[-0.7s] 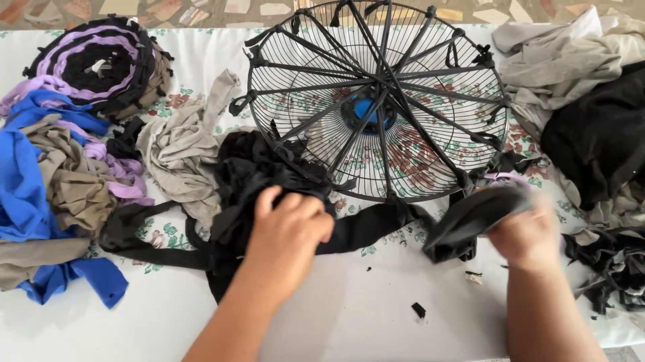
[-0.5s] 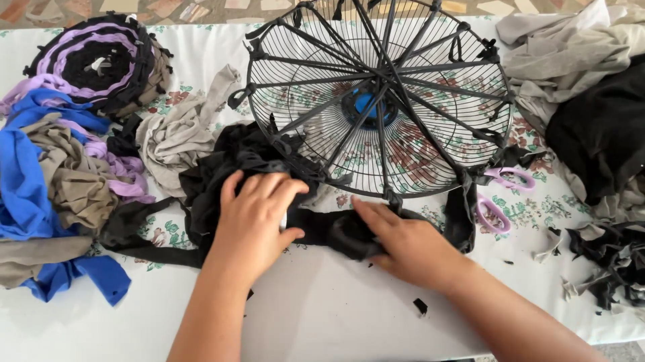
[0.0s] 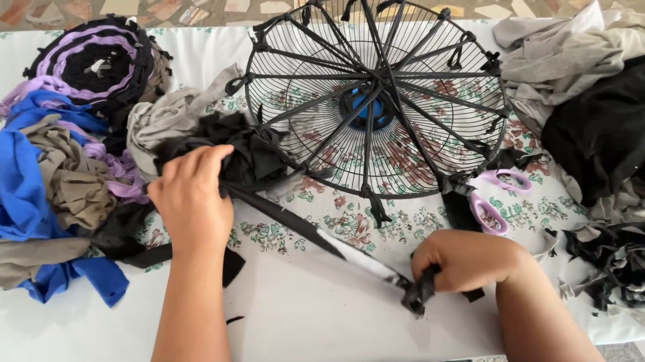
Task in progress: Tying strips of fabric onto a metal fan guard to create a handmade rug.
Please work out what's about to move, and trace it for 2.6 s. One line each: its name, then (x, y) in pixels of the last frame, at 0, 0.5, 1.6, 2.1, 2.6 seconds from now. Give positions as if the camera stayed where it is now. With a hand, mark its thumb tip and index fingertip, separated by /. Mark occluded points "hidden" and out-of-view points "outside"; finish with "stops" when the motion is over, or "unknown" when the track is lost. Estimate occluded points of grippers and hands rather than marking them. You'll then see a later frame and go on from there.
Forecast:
pile of black fabric strips: (224, 161) (232, 185) (199, 189) stops
black fabric strip with white patch: (388, 274) (344, 239) (404, 261) (367, 271) (368, 262)
left hand: (217, 191)/(233, 152) (301, 219)/(317, 211) (391, 270)/(393, 228) (309, 272)/(301, 251) (369, 275)/(360, 261)
right hand: (438, 289)/(425, 290) (326, 260)/(330, 217) (441, 247)/(437, 220) (405, 279)/(388, 238) (374, 279)/(364, 249)

